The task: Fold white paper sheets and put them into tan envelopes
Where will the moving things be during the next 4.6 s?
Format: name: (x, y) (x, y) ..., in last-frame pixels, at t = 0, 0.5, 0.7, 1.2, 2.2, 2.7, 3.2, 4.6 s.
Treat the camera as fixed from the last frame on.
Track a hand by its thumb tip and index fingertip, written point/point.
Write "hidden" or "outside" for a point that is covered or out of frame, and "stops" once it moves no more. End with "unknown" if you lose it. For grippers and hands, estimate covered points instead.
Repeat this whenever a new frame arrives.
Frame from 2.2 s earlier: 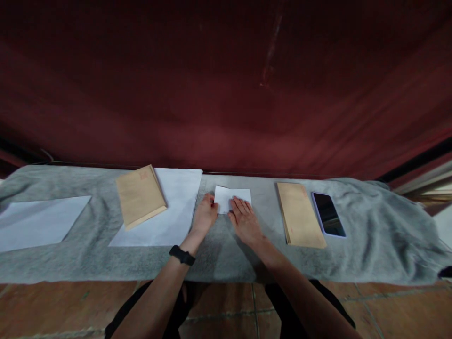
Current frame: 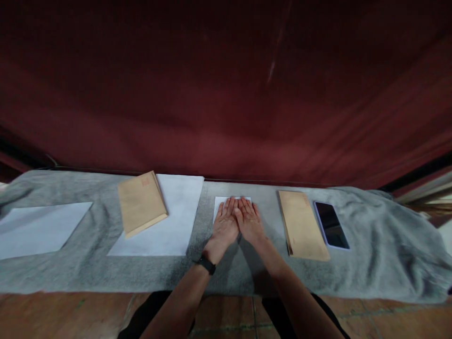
left hand: (236, 217)/(238, 202) (232, 212)/(226, 199) (234, 211)/(224, 199) (235, 211)/(221, 198) (249, 222)/(248, 210) (254, 217)/(254, 209) (240, 212)/(236, 199) (252, 248)/(250, 226)
right hand: (238, 211)/(238, 201) (240, 211)/(245, 199) (241, 211)/(247, 199) (242, 211)/(249, 199) (238, 239)/(238, 222) (240, 240)/(239, 224) (245, 235)/(243, 220) (246, 212)/(243, 200)

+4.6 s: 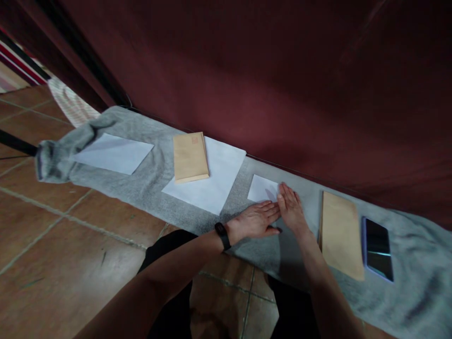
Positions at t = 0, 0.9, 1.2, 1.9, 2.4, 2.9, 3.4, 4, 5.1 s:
left hand: (279, 233)/(282, 213) (259, 197)/(252, 181) (268, 200)/(269, 186) (264, 195)/(255, 178) (268, 196)/(265, 181) (284, 207)/(284, 195) (281, 197)/(277, 185) (270, 193)/(263, 177) (268, 201)/(266, 185)
right hand: (281, 199)/(279, 186) (285, 198)/(288, 186) (276, 202)/(279, 190) (276, 208)/(285, 196) (279, 209)/(286, 196) (279, 214)/(277, 201) (273, 217)/(279, 203) (280, 204)/(280, 192) (276, 203)/(282, 191)

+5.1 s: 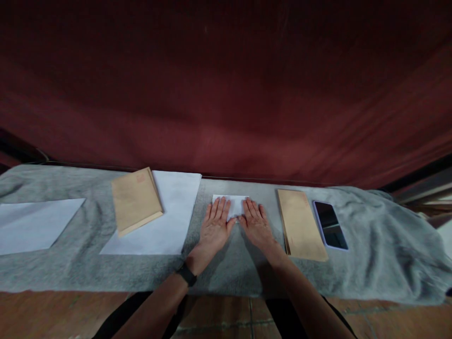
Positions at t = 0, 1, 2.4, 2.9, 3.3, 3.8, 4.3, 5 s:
left hand: (232, 219)/(228, 202) (238, 217)/(234, 203) (220, 221)/(229, 213) (222, 201)/(219, 196) unknown
right hand: (241, 218)/(244, 203) (245, 216)/(246, 202) (248, 225)/(246, 208) (253, 207)/(251, 214) (253, 204)/(250, 203) (250, 205)/(250, 195) (233, 226)/(234, 210) (236, 229)/(242, 211)

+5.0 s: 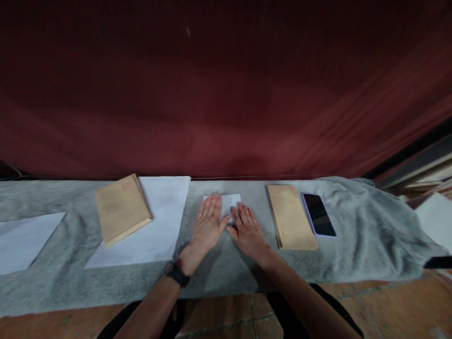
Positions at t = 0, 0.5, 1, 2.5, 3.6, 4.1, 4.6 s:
left hand: (228, 217)/(220, 200) (238, 211)/(233, 199) (231, 210)/(224, 198) (239, 245)/(236, 219) (238, 242)/(233, 218) (231, 238)/(222, 215) (221, 235)/(209, 213)
right hand: (229, 228)/(234, 210) (238, 219)/(234, 210) (235, 212)/(233, 200) (243, 216)/(241, 200) (233, 228)/(232, 212) (236, 232)/(237, 212) (237, 233)/(240, 212)

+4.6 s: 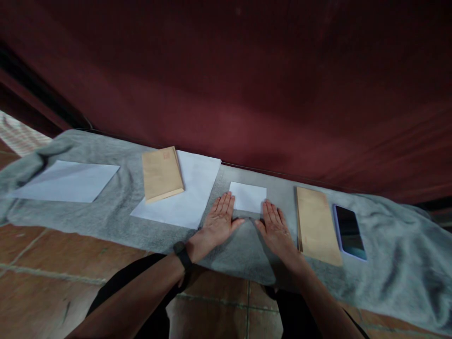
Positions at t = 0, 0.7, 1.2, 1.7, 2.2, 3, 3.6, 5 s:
left hand: (241, 220)/(234, 197) (240, 217)/(231, 197) (259, 233)/(256, 213) (262, 235)/(261, 213) (250, 216)/(245, 195) (247, 205)/(241, 187) (253, 225)/(251, 203) (256, 234)/(256, 212)
right hand: (257, 223)/(263, 204) (260, 221)/(264, 204) (254, 212)/(252, 199) (256, 202)/(258, 190) (250, 216)/(250, 201) (248, 223)/(247, 207) (255, 222)/(256, 204) (262, 216)/(263, 201)

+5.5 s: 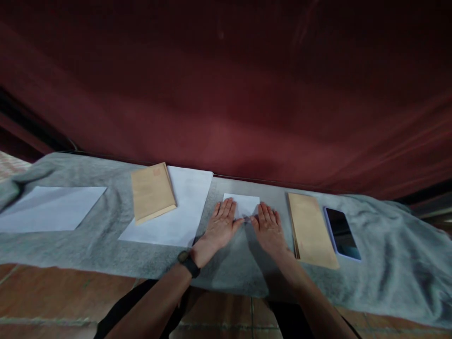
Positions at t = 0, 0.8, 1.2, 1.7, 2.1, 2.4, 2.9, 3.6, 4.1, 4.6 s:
left hand: (241, 220)/(235, 204) (238, 209)/(234, 195) (235, 207)/(226, 194) (241, 216)/(243, 203) (239, 216)/(235, 201) (232, 214)/(226, 200) (239, 221)/(238, 206) (250, 240)/(250, 222) (252, 246)/(250, 223) (246, 240)/(237, 215)
right hand: (253, 219)/(258, 206) (247, 209)/(251, 198) unknown

